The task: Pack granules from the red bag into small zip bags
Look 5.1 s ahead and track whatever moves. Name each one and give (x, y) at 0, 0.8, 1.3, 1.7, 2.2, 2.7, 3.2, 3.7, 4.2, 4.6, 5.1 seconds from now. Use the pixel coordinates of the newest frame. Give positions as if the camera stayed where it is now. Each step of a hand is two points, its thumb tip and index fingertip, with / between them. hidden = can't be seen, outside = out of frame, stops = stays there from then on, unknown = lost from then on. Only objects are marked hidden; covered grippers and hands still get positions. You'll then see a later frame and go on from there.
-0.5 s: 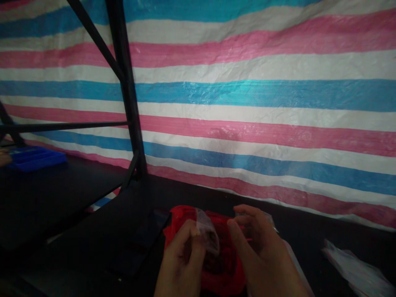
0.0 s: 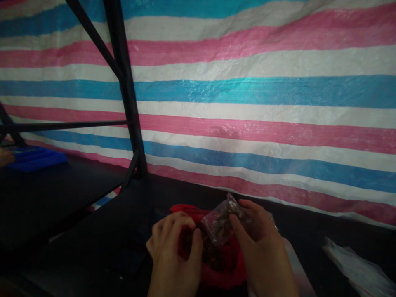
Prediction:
small clear zip bag: hidden hidden (264, 217) (264, 217) (260, 213) (211, 220) (209, 225) (216, 226) (217, 233) (217, 232) (222, 222)
left hand: (193, 230)/(193, 231) (185, 227)/(182, 217) (173, 226)/(169, 215) (178, 225)/(175, 215) (178, 226)/(177, 218) (216, 223)/(215, 234) (215, 225)/(215, 243) (220, 234)/(222, 252) (218, 233)/(218, 251) (210, 226)/(210, 246) (184, 223)/(183, 221)
right hand: (231, 213)/(235, 202) (239, 213)/(236, 202) unknown

